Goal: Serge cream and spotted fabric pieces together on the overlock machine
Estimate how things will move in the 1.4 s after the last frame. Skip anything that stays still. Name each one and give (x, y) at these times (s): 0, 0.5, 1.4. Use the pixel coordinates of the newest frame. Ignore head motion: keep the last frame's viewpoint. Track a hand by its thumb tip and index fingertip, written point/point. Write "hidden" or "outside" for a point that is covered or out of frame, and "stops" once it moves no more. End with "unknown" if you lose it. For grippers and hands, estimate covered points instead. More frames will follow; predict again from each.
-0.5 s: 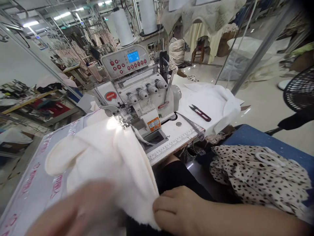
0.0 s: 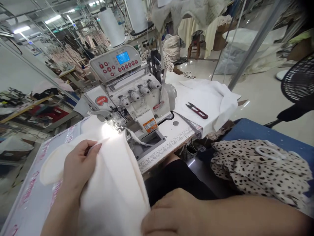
cream garment piece with spotted panel: (110, 177) (108, 175) (98, 153)
left hand: (98, 146)/(96, 148) (105, 145)/(106, 147) unknown
right hand: outside (162, 226)/(168, 231) (142, 163)/(135, 170)

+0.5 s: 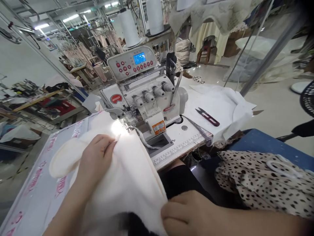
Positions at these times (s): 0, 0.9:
cream garment piece with spotted panel: (118, 174) (109, 150)
right hand: (173, 235)/outside (151, 165)/(145, 171)

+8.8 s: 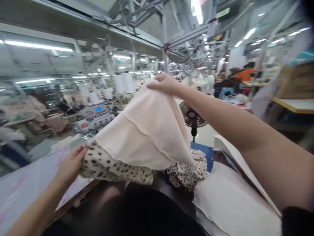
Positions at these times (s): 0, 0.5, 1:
cream garment piece with spotted panel: (142, 134) outside hidden

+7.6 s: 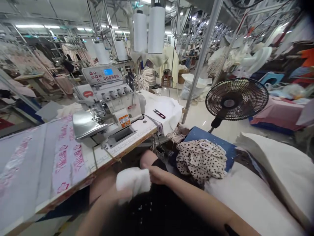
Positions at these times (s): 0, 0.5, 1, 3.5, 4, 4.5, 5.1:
plain cream fabric panel: (133, 182) (139, 181) (127, 177) hidden hidden (98, 149) (98, 149)
spotted fabric piece with white ears: (201, 159) (201, 159) (201, 159) (198, 152) (190, 146) (147, 188) (147, 183)
left hand: (131, 191)/(138, 173) (126, 175)/(119, 162) (116, 166)/(118, 159) unknown
right hand: (142, 162)/(139, 176) (131, 184)/(130, 165) (130, 191)/(130, 166) (202, 144)/(202, 145) (184, 144)/(185, 144) (155, 167)/(158, 171) (157, 157)/(156, 159)

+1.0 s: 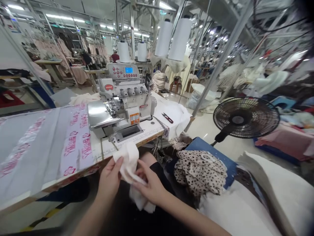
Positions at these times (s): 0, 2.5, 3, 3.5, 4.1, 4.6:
plain cream fabric panel: (132, 172) hidden hidden (110, 140) stops
spotted fabric piece with white ears: (201, 170) (200, 163) (195, 154) (147, 187) (148, 183) (150, 170)
right hand: (135, 185)/(138, 161) (207, 155)/(207, 156) (193, 151)/(193, 151) (160, 168)/(162, 172) (163, 159)/(161, 160) (175, 168)/(175, 167)

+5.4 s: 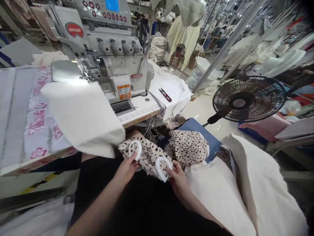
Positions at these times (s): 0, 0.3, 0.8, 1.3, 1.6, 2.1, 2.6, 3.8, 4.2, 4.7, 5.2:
spotted fabric piece with white ears: (146, 156) (143, 156) (142, 154) (145, 160) (153, 164) (163, 161) (150, 171) (59, 182) (80, 151) (82, 137) (91, 139)
left hand: (137, 154)/(137, 153) (135, 159)/(132, 154) (137, 162)/(135, 157) (132, 165)/(130, 151) (126, 162)/(126, 150) (134, 160)/(135, 152) (122, 162)/(128, 159) unknown
right hand: (167, 167)/(171, 162) (169, 166)/(174, 157) (162, 171)/(167, 154) (152, 161)/(150, 160) (170, 153)/(168, 157) (188, 141)/(186, 147) (172, 144)/(171, 149) (141, 176)/(137, 172) (132, 154)/(130, 152) (100, 129)/(109, 128) (115, 127)/(122, 128)

